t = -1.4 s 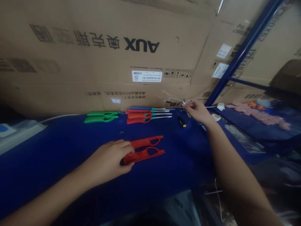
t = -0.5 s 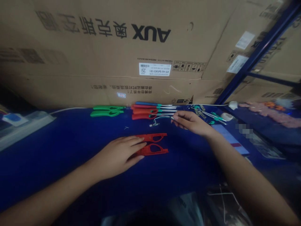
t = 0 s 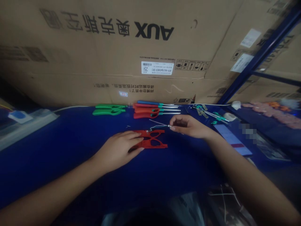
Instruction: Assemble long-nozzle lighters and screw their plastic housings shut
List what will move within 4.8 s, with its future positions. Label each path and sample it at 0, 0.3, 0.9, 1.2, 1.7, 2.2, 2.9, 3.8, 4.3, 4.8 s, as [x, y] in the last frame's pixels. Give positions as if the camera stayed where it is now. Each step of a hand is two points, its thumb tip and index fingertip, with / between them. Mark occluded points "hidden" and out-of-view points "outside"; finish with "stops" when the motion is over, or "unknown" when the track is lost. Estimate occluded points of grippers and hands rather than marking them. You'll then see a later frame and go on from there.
metal lighter nozzle with teal collar and wires: [176, 127] [173, 131] [171, 139] [171, 143] [171, 143] [172, 143] hidden hidden hidden hidden
left hand: [143, 148]/[146, 141] [145, 145]/[147, 134] [145, 140]/[143, 143] [144, 143]/[145, 143] [145, 145]/[147, 143] [145, 146]/[147, 143] [144, 143]/[147, 143] [144, 148]/[146, 148] [147, 154]/[152, 145] [146, 154]/[151, 151]
right hand: [170, 129]/[172, 128] [168, 136]/[169, 132] [166, 143]/[167, 141] [169, 145]/[167, 144] [168, 146]/[170, 146] [169, 147]/[170, 145] [162, 149]/[160, 148] [158, 146]/[163, 149] [156, 144]/[154, 144] [156, 147]/[155, 147]

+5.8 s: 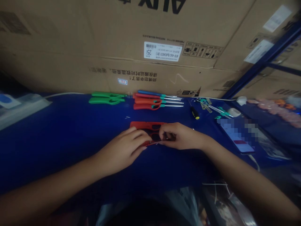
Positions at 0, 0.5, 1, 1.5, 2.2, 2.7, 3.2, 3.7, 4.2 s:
right hand: [163, 143]/[163, 142] [162, 140]/[161, 142] [162, 140]/[160, 142] [160, 140]/[159, 140] [162, 141]/[159, 143] [161, 140]/[160, 142] [163, 138]/[161, 141] [164, 142]/[160, 142] [186, 105]/[188, 108]

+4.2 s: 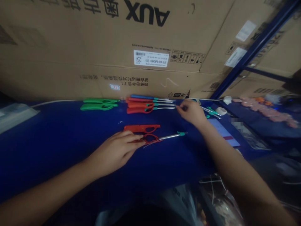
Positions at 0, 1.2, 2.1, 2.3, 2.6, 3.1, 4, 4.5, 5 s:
teal plastic trigger: hidden hidden hidden hidden [170, 123] [166, 121] [148, 139] stops
left hand: [135, 147]/[147, 145] [136, 147]/[143, 143] [136, 147]/[143, 143] [137, 146]/[143, 143] [137, 146]/[144, 142] [139, 145]/[143, 137] [140, 147]/[143, 141] stops
right hand: [178, 107]/[179, 110] [197, 111]/[197, 104] unknown

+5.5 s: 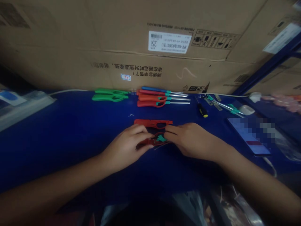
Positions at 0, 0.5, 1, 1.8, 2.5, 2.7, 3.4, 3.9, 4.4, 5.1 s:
small translucent gas tank: hidden hidden hidden hidden hidden hidden [170, 111] [153, 124] [141, 119] [150, 137]
left hand: [152, 144]/[156, 139] [151, 144]/[154, 138] [151, 144]/[154, 138] [150, 146]/[157, 141] [145, 145]/[159, 138] [148, 144]/[160, 135] [149, 143]/[152, 133] [155, 136]/[158, 127] [145, 125]/[148, 130] [153, 136]/[147, 146]
right hand: [174, 139]/[168, 140] [168, 139]/[167, 143] [169, 141]/[166, 145] [169, 134]/[169, 133] [213, 109]/[216, 103] [217, 111]/[220, 105] [178, 114]/[174, 111] [161, 129]/[162, 127] [164, 151]/[158, 150] [160, 138]/[159, 137]

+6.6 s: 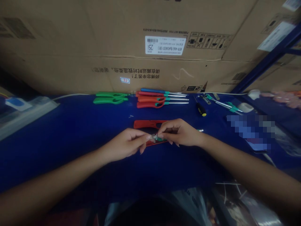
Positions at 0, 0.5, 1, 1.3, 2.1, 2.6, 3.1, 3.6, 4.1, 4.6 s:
small translucent gas tank: [152, 137] [152, 135] [152, 135] [153, 135] [152, 134] [152, 135] [152, 135] [149, 138] [144, 140] [144, 142]
left hand: [152, 136]/[149, 150] [152, 135]/[150, 147] [152, 134]/[149, 149] [152, 134]/[149, 149] [152, 134]/[149, 149] [152, 132]/[150, 149] [152, 132]/[150, 148] [151, 137]/[148, 146] [145, 140]/[146, 141] [144, 142]/[143, 143]
right hand: [159, 137]/[158, 138] [159, 134]/[160, 135] [157, 134]/[160, 136] [157, 134]/[159, 136] [157, 133]/[159, 135] [157, 134]/[158, 136] [156, 133]/[158, 135] [160, 128]/[159, 131] [162, 134]/[155, 131] [164, 151]/[148, 140]

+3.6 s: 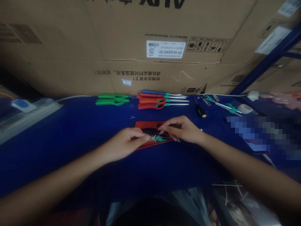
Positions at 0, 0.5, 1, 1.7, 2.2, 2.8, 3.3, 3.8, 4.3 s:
red lighter housing half (cover): [153, 125] [153, 125] [153, 125] [153, 125] [153, 125] [153, 125] [158, 121] [154, 136] [154, 141]
small translucent gas tank: [150, 138] [146, 141] [146, 142] [146, 142] [144, 141] [145, 142] [146, 143] hidden hidden
left hand: [152, 137]/[149, 147] [146, 141]/[147, 142] [146, 143]/[145, 144] [147, 142]/[147, 144] [146, 142]/[146, 139] [151, 145]/[157, 143] [146, 132]/[153, 123] [147, 140]/[155, 133] [147, 146]/[153, 142]
right hand: [161, 128]/[160, 132] [163, 134]/[156, 132] [165, 152]/[149, 141] [164, 154]/[149, 142] [167, 140]/[162, 140] [168, 131]/[162, 130] [167, 121]/[168, 121] [165, 140]/[158, 130] [164, 145]/[157, 136]

